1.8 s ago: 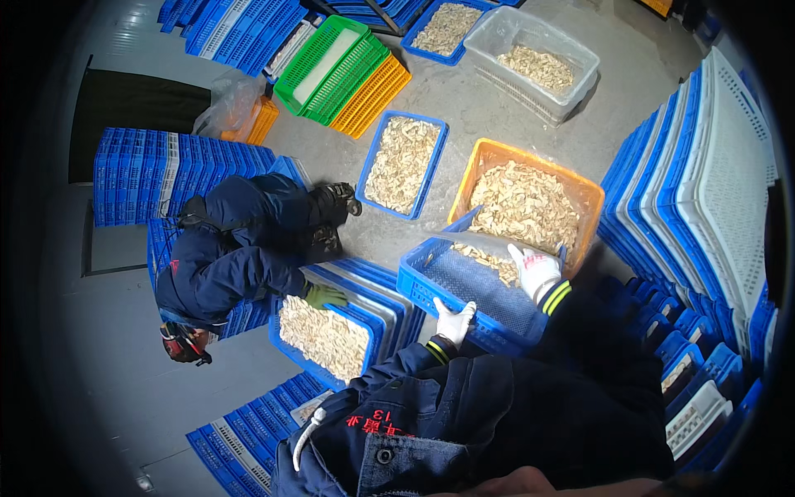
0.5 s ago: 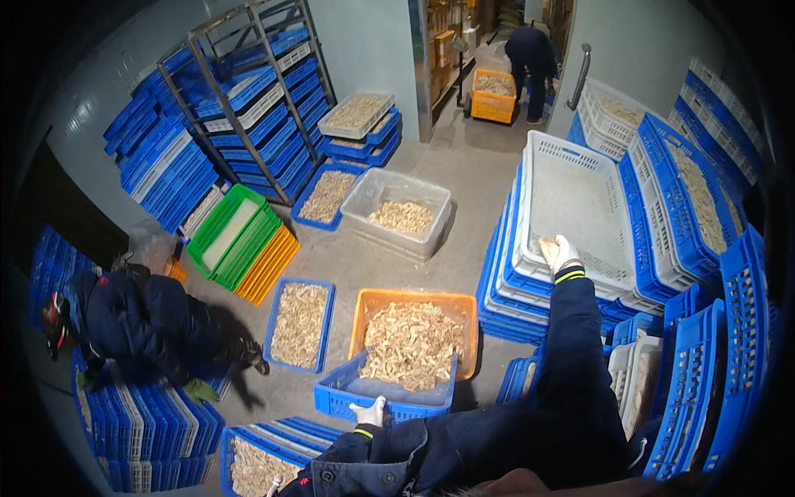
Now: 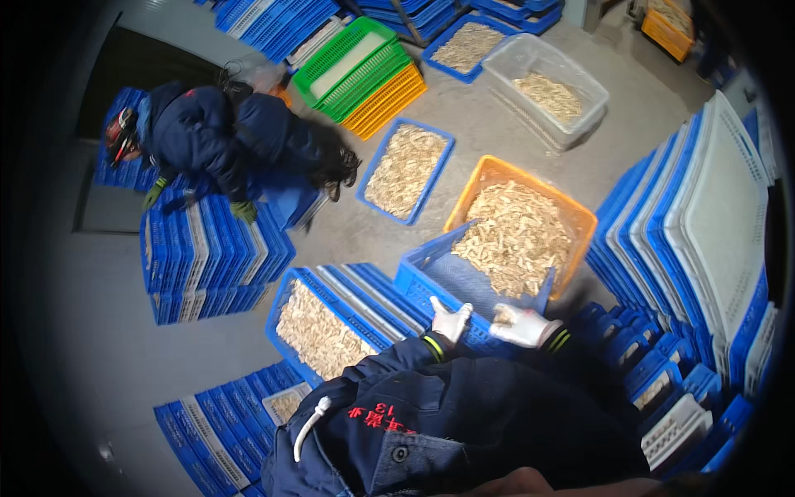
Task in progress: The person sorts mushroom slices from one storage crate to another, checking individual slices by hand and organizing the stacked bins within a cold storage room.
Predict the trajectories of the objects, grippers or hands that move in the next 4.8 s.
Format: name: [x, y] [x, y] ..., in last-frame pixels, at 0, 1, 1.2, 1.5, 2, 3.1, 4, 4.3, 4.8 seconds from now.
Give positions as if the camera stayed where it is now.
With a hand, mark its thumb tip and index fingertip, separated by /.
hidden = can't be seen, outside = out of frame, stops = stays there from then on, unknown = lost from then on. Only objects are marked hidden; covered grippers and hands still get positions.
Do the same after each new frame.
blue perforated plastic tray: [470, 292] [447, 245] [454, 244] [477, 268] [508, 316] [491, 334] [512, 288] [505, 281] [505, 281]
translucent mesh liner sheet: [487, 276] hidden hidden hidden hidden [506, 298] [545, 204] [549, 207] [522, 186]
left hand: [471, 301]/[440, 294] [443, 276]/[437, 257] [440, 280]/[436, 260] [451, 285]/[446, 262] [477, 300]/[478, 264] [465, 324]/[453, 301] [460, 327]/[458, 309] [439, 318]/[450, 310] [447, 316]/[450, 311]
right hand: [497, 321]/[499, 305] [418, 278]/[418, 273] [432, 274]/[433, 271] [478, 282]/[480, 280] [540, 323]/[549, 327] [533, 351]/[541, 351] [569, 250]/[579, 246] [572, 237]/[581, 238] [542, 233]/[549, 229]

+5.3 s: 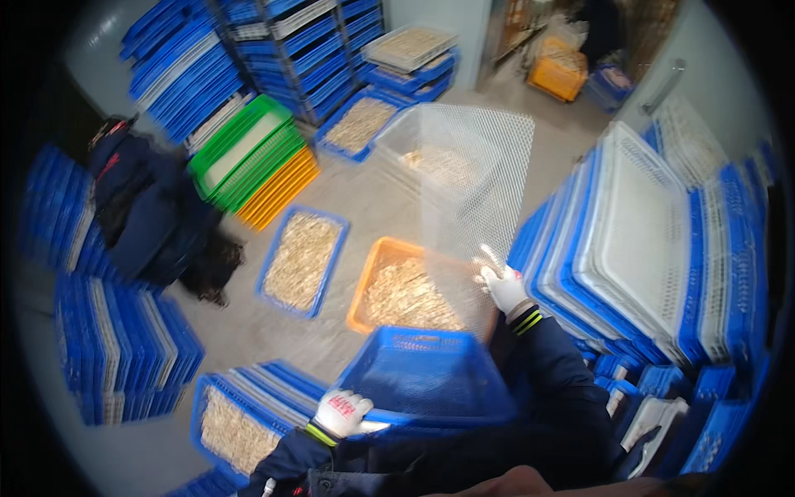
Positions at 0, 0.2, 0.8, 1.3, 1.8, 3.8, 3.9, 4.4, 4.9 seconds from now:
blue perforated plastic tray: [425, 379] [431, 379] [442, 375] [430, 374] [418, 386] [412, 371] stops
translucent mesh liner sheet: [475, 199] [682, 128] [654, 220] [627, 237] hidden hidden hidden hidden hidden
left hand: [386, 428]/[368, 410] [389, 418]/[363, 403] [399, 415]/[372, 403] [405, 427]/[386, 408] [393, 439]/[383, 421] [373, 450]/[366, 441] stops
right hand: [491, 271]/[489, 252] [673, 206]/[674, 185] [611, 210]/[619, 210] [533, 312]/[526, 299] [477, 388]/[481, 388] [354, 411]/[360, 408] stops

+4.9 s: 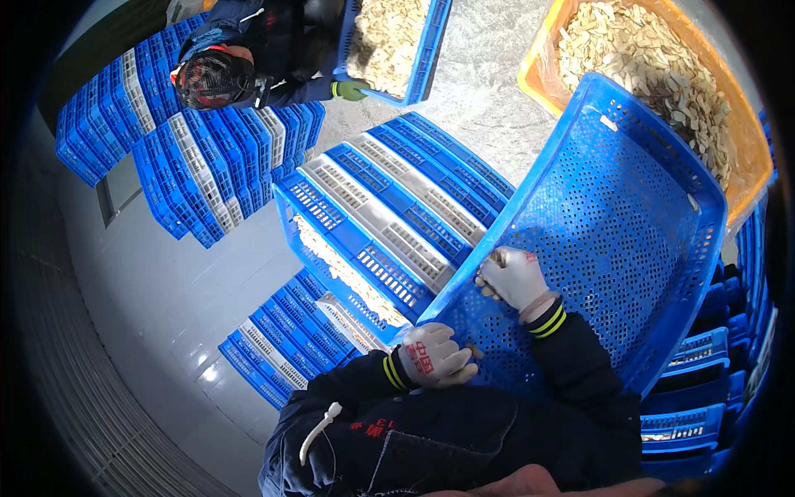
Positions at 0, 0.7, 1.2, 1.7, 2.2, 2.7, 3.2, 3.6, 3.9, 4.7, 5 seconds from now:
blue perforated plastic tray: [596, 236] [599, 252] [603, 246] [595, 248] [592, 253] [595, 251] [602, 266] [585, 281] [587, 297] hidden hidden
left hand: [468, 367]/[461, 356] [464, 363]/[468, 345] [465, 357]/[465, 343] [467, 361]/[468, 342] [467, 355]/[469, 338] [469, 355]/[469, 337] [474, 352]/[469, 338] [470, 386]/[461, 376] [451, 394]/[429, 394] [558, 428]/[600, 385] unknown
right hand: [482, 264]/[486, 272] [491, 351]/[480, 340] [490, 350]/[484, 342] [490, 350]/[484, 335] [488, 310]/[489, 290] [483, 267]/[492, 265] [505, 258]/[514, 252] [668, 294]/[692, 278] [664, 315]/[695, 290] unknown

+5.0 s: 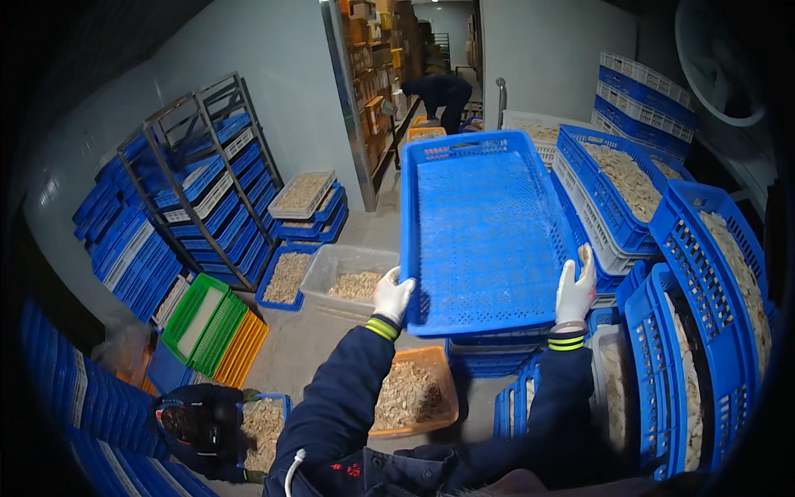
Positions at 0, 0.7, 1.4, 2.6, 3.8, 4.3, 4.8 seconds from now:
blue perforated plastic tray: [487, 234] [517, 222] [587, 236] [587, 236] hidden hidden hidden
orange plastic-lined crate of mushroom slices: [407, 393] [407, 393] [407, 393] [377, 421] [375, 386] [374, 383] [367, 385]
loose mushroom slice: hidden hidden [389, 325] [389, 325] [389, 325] [391, 322] [380, 350]
left hand: [414, 282]/[408, 269] [469, 254]/[461, 244] [347, 430]/[332, 427] [345, 468]/[336, 471] [368, 387]/[365, 380] stops
right hand: [570, 261]/[584, 246] [558, 265]/[558, 255] [456, 374]/[462, 361] [400, 368]/[402, 362] [396, 344]/[397, 342] [395, 328]/[392, 326] [383, 345]/[381, 347]

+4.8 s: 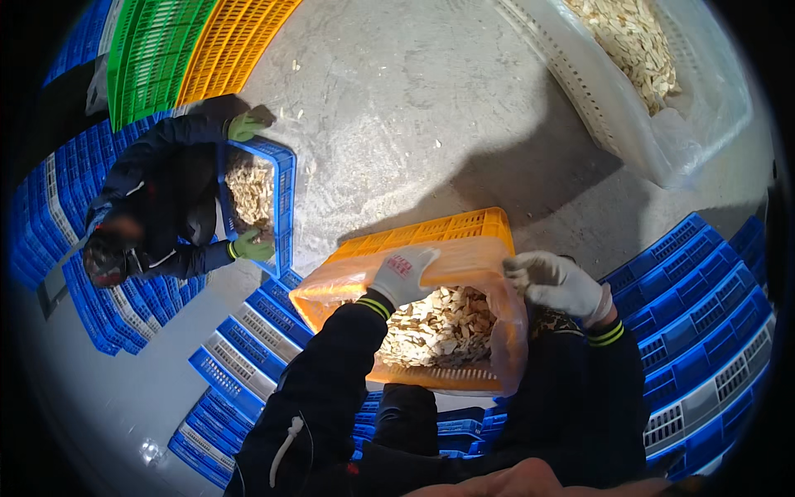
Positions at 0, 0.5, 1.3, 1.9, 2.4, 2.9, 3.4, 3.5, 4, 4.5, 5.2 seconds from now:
orange plastic-lined crate of mushroom slices: [422, 313] [411, 331] [424, 279] [449, 270] stops
blue perforated tray of mushroom slices: [226, 385] [226, 385] [226, 385] [226, 385] [254, 391] [251, 397] [275, 424] [278, 435] [282, 443] [285, 399] [404, 381]
left hand: [433, 284]/[435, 253] [391, 297]/[365, 278] [350, 260]/[326, 249] [349, 435]/[354, 432] [324, 431]/[326, 427] [324, 441]/[322, 438] [365, 456]/[371, 454] [367, 459]/[373, 457] [344, 456]/[348, 458] [275, 428]/[276, 426] [310, 364]/[300, 355]
right hand: [532, 271]/[524, 249] [518, 297]/[527, 280] [610, 252]/[619, 245] [473, 300]/[474, 282] [359, 435]/[358, 425] [361, 377]/[363, 366] [241, 382]/[236, 371] [255, 385]/[252, 378] [302, 421]/[294, 412] [339, 398]/[344, 394] [492, 412]/[497, 409]

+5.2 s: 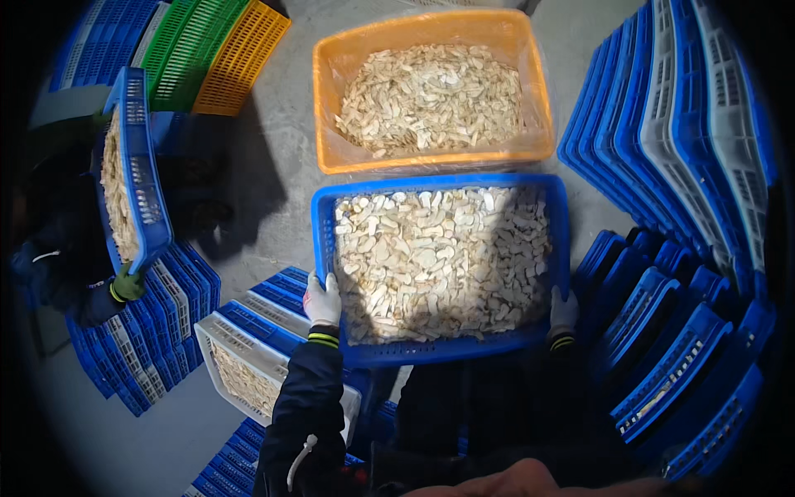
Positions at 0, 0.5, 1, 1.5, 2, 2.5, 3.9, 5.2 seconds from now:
blue perforated tray of mushroom slices: [441, 266] [461, 226] [466, 231] [467, 226] [465, 236] [464, 232] [464, 234] [469, 239]
left hand: [328, 275]/[316, 270] [373, 240]/[363, 237] [375, 235]/[363, 230] [380, 229]/[368, 220] [380, 234]/[366, 224] [378, 228]/[364, 218] [374, 237]/[362, 228] [382, 232]/[371, 222]
right hand: [555, 288]/[560, 290] [543, 254]/[550, 255] [548, 227]/[556, 227] [552, 225]/[557, 222] [555, 233]/[558, 231] [556, 227]/[559, 224] [552, 241]/[555, 238] [552, 246]/[555, 243]

